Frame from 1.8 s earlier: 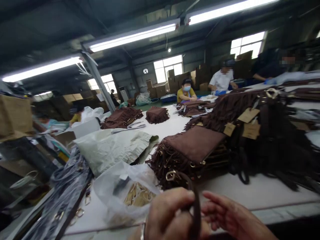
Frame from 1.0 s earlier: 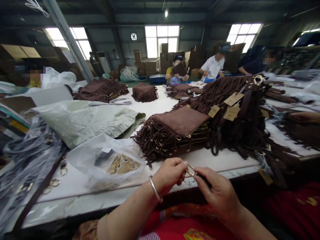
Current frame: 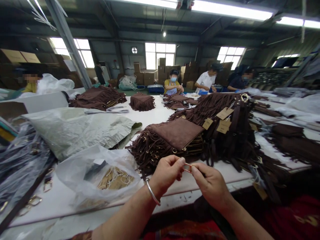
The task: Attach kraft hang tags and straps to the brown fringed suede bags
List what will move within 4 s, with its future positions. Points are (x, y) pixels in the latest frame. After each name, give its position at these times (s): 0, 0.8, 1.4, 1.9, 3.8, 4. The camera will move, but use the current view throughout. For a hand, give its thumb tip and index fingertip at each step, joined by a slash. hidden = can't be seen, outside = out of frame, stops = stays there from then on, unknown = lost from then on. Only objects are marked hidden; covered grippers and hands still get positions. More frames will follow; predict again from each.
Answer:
brown wrist strap with gold clasp: (213, 210) (190, 171) (190, 151) (197, 153) (191, 175) (191, 175)
brown fringed suede bag: (177, 133) (177, 133) (178, 133) (182, 134) (183, 136) (183, 136)
left hand: (185, 157)/(185, 165) (179, 156)/(178, 161) (187, 147)/(183, 152) (194, 147)/(191, 150) (120, 138)/(120, 139) (125, 138)/(126, 140)
right hand: (192, 168)/(189, 174) (188, 173)/(184, 163) (190, 154)/(191, 144) (197, 156)/(200, 147) unknown

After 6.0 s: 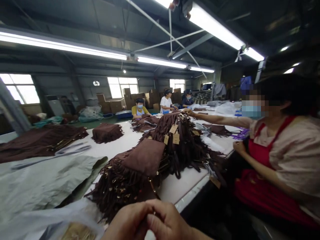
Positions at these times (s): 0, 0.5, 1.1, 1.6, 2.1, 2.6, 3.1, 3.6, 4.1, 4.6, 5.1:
brown wrist strap with gold clasp: (155, 192) (155, 192) (147, 228) (149, 224) (150, 226) (151, 226) (151, 227) (147, 225) (148, 233) (149, 223) outside
kraft hang tag with string: hidden (166, 217) (163, 212) (160, 208) (162, 208) (163, 209) (161, 208) (162, 196) hidden hidden hidden
left hand: (152, 220)/(156, 227) (149, 189)/(151, 188) (151, 179)/(149, 186) (153, 182)/(150, 189) (152, 185)/(152, 186) (152, 185)/(152, 186) (152, 185)/(152, 185) (151, 185)/(152, 187) (151, 188)/(154, 191) (151, 191)/(153, 194) (150, 194)/(153, 195)
right hand: (147, 220)/(140, 212) (158, 191)/(156, 194) (155, 182)/(156, 187) (153, 181)/(152, 184) (154, 182)/(152, 184) (154, 182)/(154, 182) (151, 181)/(152, 181) (157, 182)/(158, 185) (154, 184)/(155, 189) (153, 182)/(155, 188) (155, 190)/(146, 185)

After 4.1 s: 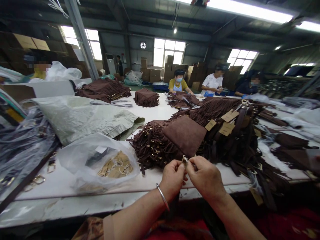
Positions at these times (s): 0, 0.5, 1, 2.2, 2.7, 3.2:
brown wrist strap with gold clasp: (176, 197) (177, 190) (174, 209) (198, 190) stops
kraft hang tag with string: hidden hidden hidden (205, 181) (189, 184) (190, 183)
left hand: (186, 164)/(186, 167) (185, 166)/(186, 170) (185, 168)/(187, 171) (181, 155)/(177, 159) (189, 173)/(182, 179) (185, 171)/(181, 177)
right hand: (191, 162)/(190, 167) (189, 160)/(191, 166) (190, 168)/(181, 158) (197, 171)/(195, 172) (186, 172)/(182, 177) (186, 172)/(182, 175)

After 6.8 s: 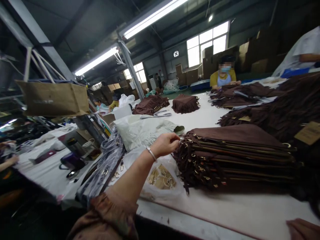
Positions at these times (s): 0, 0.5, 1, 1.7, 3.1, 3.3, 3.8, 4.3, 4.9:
brown wrist strap with gold clasp: hidden hidden (169, 131) outside outside outside outside outside (262, 192)
brown fringed suede bag: (233, 136) (233, 136) (233, 136) (233, 136) (234, 134) (234, 138) (232, 140) (239, 147) (235, 146)
left hand: (178, 145)/(181, 144) (164, 142)/(163, 141) (173, 136)/(175, 136) outside (211, 140)/(209, 139) (227, 161)/(234, 160) (218, 161)/(227, 150) (240, 176)/(242, 180) (240, 174)/(245, 177)

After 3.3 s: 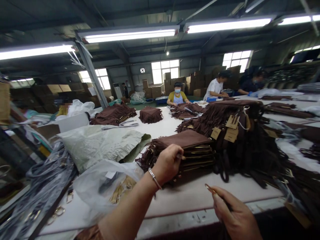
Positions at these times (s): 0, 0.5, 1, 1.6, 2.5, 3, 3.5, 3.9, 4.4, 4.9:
brown wrist strap with gold clasp: (224, 202) (220, 204) (201, 203) (197, 171) (181, 203) stops
brown fringed suede bag: (182, 139) (182, 141) (185, 145) (183, 145) (188, 149) stops
kraft hang tag with string: hidden hidden hidden hidden hidden (120, 192) (109, 190) (131, 187) hidden hidden
left hand: (179, 155)/(183, 153) (174, 157)/(178, 148) (186, 164)/(187, 166) (186, 163)/(189, 164) (121, 189)/(123, 191) (124, 177)/(121, 184) (109, 164)/(110, 167) (165, 178)/(167, 176) (201, 207)/(201, 220) (190, 194)/(193, 195)
right hand: (213, 197)/(209, 189) (210, 188)/(205, 180) (196, 167)/(193, 163) (196, 171)/(196, 163) (201, 202)/(198, 197) (203, 203)/(198, 198) (203, 202)/(200, 197) (191, 199)/(187, 185) (211, 181)/(208, 184) (192, 195)/(189, 192)

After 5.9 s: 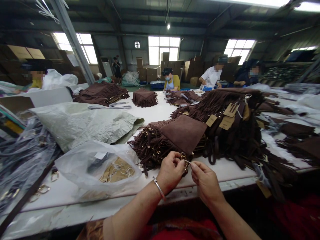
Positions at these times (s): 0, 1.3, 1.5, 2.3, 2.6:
brown wrist strap with gold clasp: (183, 168) (176, 167) (176, 167) (164, 172) (164, 174)
left hand: (184, 161)/(183, 158) (180, 162)/(181, 158) (180, 162)/(181, 159) (178, 165)/(179, 162) (178, 166)/(178, 164)
right hand: (192, 163)/(191, 165) (185, 162)/(184, 165) (184, 160)/(183, 162) (190, 160)/(188, 163) (185, 157)/(183, 162)

